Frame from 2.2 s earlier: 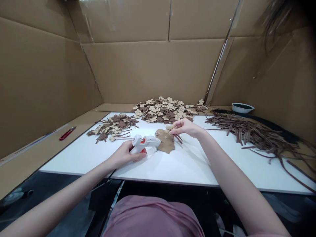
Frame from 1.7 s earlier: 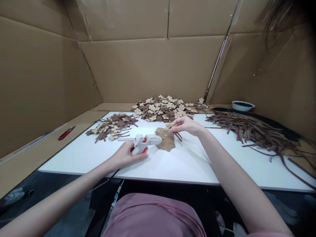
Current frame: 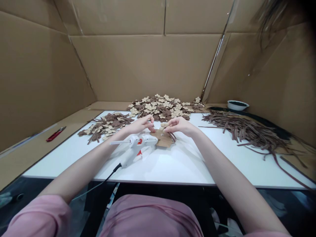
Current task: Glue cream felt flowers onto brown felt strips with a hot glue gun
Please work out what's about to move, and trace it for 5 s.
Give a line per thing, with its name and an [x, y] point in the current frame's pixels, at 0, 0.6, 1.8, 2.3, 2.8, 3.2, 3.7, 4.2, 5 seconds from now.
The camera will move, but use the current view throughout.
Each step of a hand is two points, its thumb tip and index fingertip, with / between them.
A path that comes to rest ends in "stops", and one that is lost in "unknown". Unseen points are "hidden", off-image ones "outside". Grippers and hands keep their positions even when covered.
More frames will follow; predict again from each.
left hand: [157, 125]/[153, 125] [157, 127]/[153, 126] [158, 126]/[156, 123] [159, 126]/[156, 126] [159, 124]/[156, 125] [158, 122]/[154, 123] [157, 123]/[153, 123] [156, 119]/[153, 122] [149, 109]/[146, 112]

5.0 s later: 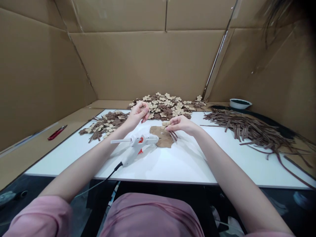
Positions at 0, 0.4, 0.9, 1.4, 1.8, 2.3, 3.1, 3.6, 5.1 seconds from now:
left hand: [150, 108]/[147, 110] [157, 113]/[154, 114] [159, 117]/[156, 118] [161, 124]/[161, 121] [163, 129]/[162, 127] [164, 128]/[163, 127] [163, 125]/[159, 120] [162, 126]/[157, 121] [164, 128]/[159, 122]
right hand: [167, 130]/[168, 129] [166, 131]/[167, 129] [167, 130]/[167, 128] [166, 131]/[167, 129] [164, 131]/[165, 127] [163, 132]/[166, 123] [162, 132]/[167, 123] [164, 133]/[166, 124] [161, 132]/[163, 122]

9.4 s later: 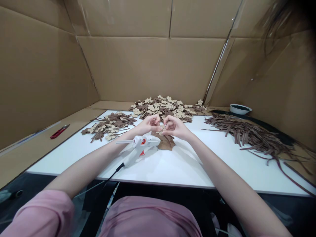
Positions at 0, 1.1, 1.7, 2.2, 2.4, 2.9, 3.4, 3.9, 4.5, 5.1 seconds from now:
cream felt flower with brown strip: [163, 128] [163, 128] [165, 127] [165, 127] [166, 127] [165, 126] [166, 126] [166, 126] [166, 125] [168, 123]
left hand: [165, 130]/[156, 124] [161, 129]/[158, 128] [160, 127]/[158, 126] [160, 127]/[157, 124] [160, 127]/[157, 124] [161, 130]/[158, 127] [159, 126]/[156, 123] [159, 124]/[156, 122] [158, 127]/[156, 125] [158, 129]/[156, 127]
right hand: [162, 135]/[165, 126] [164, 133]/[168, 124] [164, 132]/[169, 123] [164, 131]/[170, 123] [164, 130]/[170, 123] [165, 130]/[171, 123] [165, 130]/[171, 122] [165, 130]/[171, 123] [165, 129]/[172, 122] [166, 127]/[174, 121]

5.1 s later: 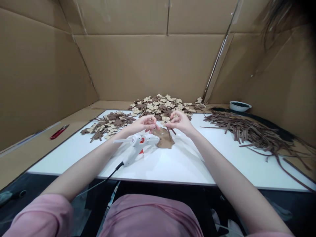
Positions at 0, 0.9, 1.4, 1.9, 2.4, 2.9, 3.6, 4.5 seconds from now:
left hand: [157, 127]/[155, 126] [158, 130]/[157, 125] [159, 125]/[157, 120] [162, 128]/[161, 120] stops
right hand: [165, 126]/[173, 119] [164, 127]/[172, 120] [163, 128]/[170, 121] [161, 132]/[166, 123] stops

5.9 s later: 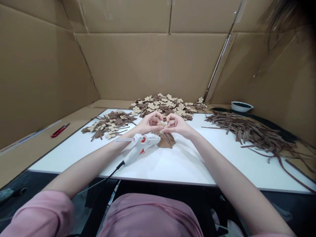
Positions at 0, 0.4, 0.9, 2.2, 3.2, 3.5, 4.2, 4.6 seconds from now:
left hand: [164, 128]/[162, 120] [164, 127]/[162, 120] [162, 125]/[161, 119] [163, 125]/[162, 118] [161, 124]/[160, 118] [159, 120]/[158, 114] [158, 131]/[163, 125] [159, 132]/[159, 128]
right hand: [164, 132]/[168, 123] [164, 132]/[169, 123] [164, 132]/[169, 123] [164, 131]/[168, 123] [163, 128]/[167, 121] [161, 134]/[162, 122] [162, 132]/[162, 124] [163, 127]/[163, 120]

